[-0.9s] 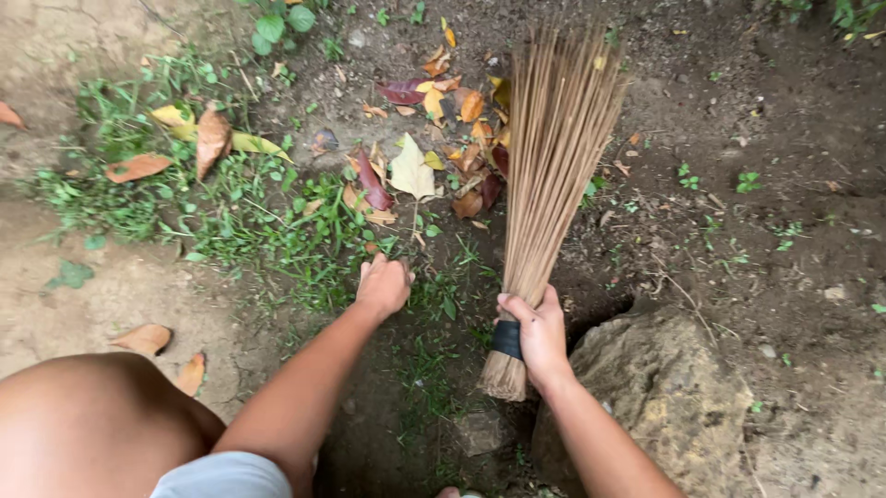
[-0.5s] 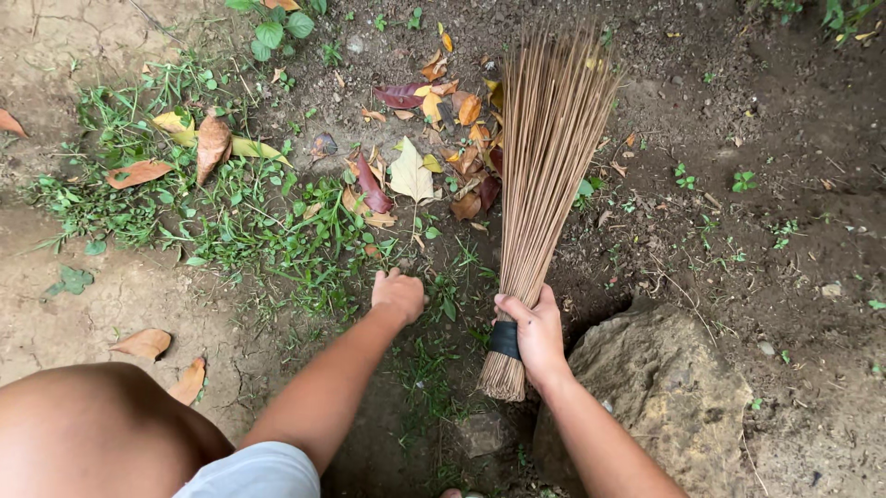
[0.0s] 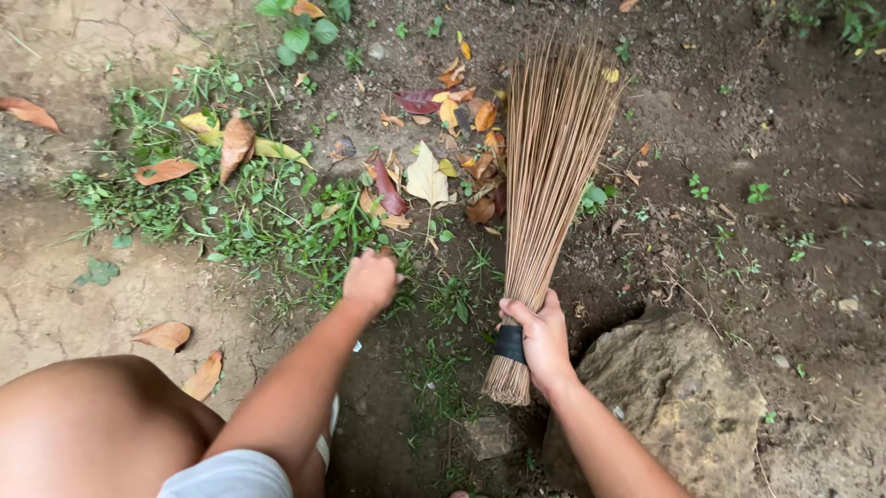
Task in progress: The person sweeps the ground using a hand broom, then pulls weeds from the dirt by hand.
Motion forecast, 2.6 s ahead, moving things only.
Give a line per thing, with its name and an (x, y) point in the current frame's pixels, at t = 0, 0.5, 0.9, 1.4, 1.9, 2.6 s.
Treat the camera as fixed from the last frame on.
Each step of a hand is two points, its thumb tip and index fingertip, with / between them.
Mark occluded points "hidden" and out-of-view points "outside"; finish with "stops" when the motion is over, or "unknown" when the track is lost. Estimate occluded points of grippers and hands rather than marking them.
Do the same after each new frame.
brown stick hand broom with black band: (544, 219) (515, 210) (507, 207) (506, 200) (512, 199) (512, 214)
left hand: (401, 280)/(389, 276) (339, 278)/(341, 280) (348, 294)/(345, 295) (380, 252)/(361, 246) (388, 240)/(378, 243) (411, 238)/(388, 227)
right hand: (507, 301)/(521, 286) (486, 299)/(499, 284) (481, 295)/(494, 279) (481, 289)/(493, 275) (489, 291)/(501, 275) (479, 292)/(479, 288)

